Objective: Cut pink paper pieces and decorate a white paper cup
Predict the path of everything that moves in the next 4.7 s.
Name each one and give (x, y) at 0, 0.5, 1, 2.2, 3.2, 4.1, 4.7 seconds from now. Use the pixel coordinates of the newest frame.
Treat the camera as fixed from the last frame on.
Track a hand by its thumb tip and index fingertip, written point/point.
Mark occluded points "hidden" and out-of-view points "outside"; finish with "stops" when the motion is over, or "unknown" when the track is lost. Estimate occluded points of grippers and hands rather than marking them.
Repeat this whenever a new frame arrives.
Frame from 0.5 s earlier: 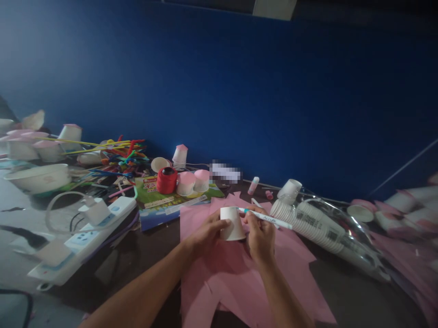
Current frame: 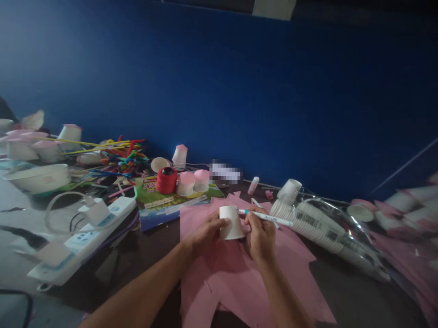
white marker with teal band: (266, 218) (261, 221) (260, 221) (259, 214) (259, 225) (263, 222) (269, 218)
left hand: (231, 221)/(237, 211) (232, 220)/(238, 210) (232, 220)/(237, 210) (232, 222)/(240, 212) (240, 226)/(235, 211) stops
right hand: (249, 213)/(246, 216) (243, 215)/(240, 215) (242, 216)/(238, 214) (250, 209)/(250, 209) (240, 219)/(237, 213) (246, 214)/(243, 212) (253, 211)/(249, 211)

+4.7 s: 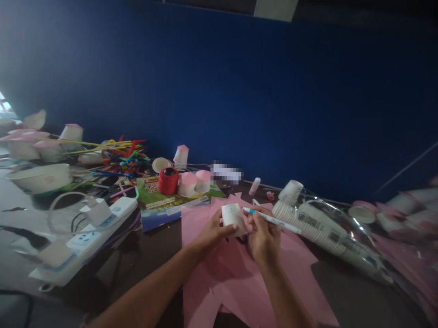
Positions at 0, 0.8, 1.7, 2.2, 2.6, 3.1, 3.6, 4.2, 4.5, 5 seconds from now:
white marker with teal band: (272, 220) hidden (260, 227) (258, 226) (262, 224) (263, 223) (265, 220) (261, 226) (258, 227) (262, 225)

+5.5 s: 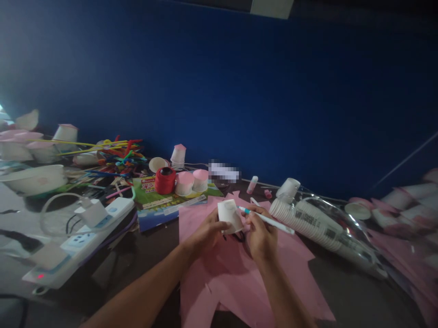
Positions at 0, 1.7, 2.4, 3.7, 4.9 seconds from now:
white marker with teal band: (267, 220) hidden (261, 223) (257, 223) (264, 218)

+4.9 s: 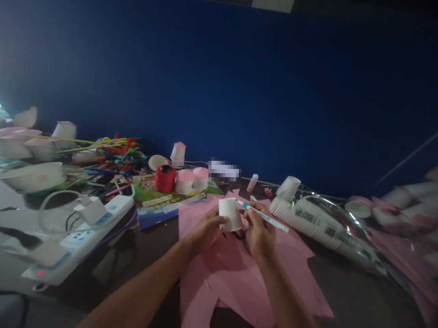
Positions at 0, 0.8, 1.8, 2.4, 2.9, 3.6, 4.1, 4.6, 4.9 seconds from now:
white paper cup: (230, 214) (228, 211) (228, 212) (229, 214) (227, 211) stops
white marker with teal band: (264, 216) (262, 218) (267, 216) (265, 217) (268, 215) (256, 224) (252, 225) (254, 222) (256, 221)
right hand: (250, 208)/(248, 207) (248, 211)/(244, 211) (253, 208)/(252, 208) (250, 209)/(247, 210) (258, 204)/(254, 198) (243, 214)/(235, 210) (239, 215)/(232, 207) (242, 213)/(235, 206) (243, 212)/(236, 209)

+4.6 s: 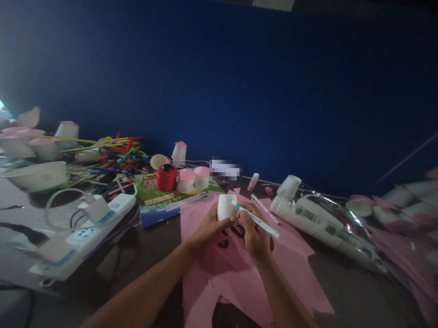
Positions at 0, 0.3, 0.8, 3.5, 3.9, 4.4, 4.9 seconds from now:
left hand: (237, 217)/(233, 203) (237, 217)/(232, 203) (238, 218)/(233, 203) (223, 206)/(228, 203) stops
right hand: (243, 211)/(236, 204) (245, 210)/(238, 207) (241, 213)/(234, 209) (240, 216)/(234, 210) (239, 215)/(233, 209) (240, 216)/(234, 213) (243, 215)/(237, 217)

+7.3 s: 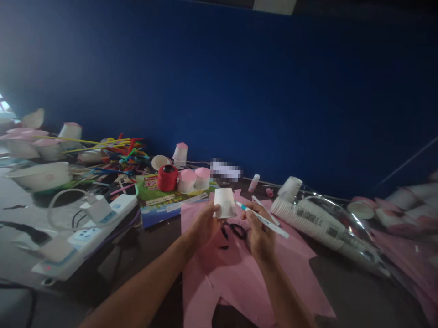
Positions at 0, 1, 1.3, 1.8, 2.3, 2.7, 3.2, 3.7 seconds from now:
white paper cup: (224, 202) (217, 196) (218, 199) (207, 195) (219, 204) (215, 205) stops
white marker with teal band: (263, 220) (245, 222) (260, 215) (274, 212) (261, 222) (261, 215) (251, 220) (270, 215)
small white marker cap: hidden hidden hidden hidden hidden (245, 212) (232, 216) (228, 213)
left hand: (219, 204)/(228, 201) (211, 196)/(217, 194) (218, 203)/(216, 196) (210, 204)/(204, 189) (217, 214)/(214, 197) (217, 209)/(217, 198) (235, 216)/(234, 213) (230, 209)/(228, 213)
right hand: (249, 210)/(243, 208) (241, 222)/(245, 201) (256, 210)/(262, 196) (269, 206)/(275, 193) (263, 223)/(260, 209) (248, 208)/(250, 198) (240, 215)/(243, 200) (263, 209)/(254, 203)

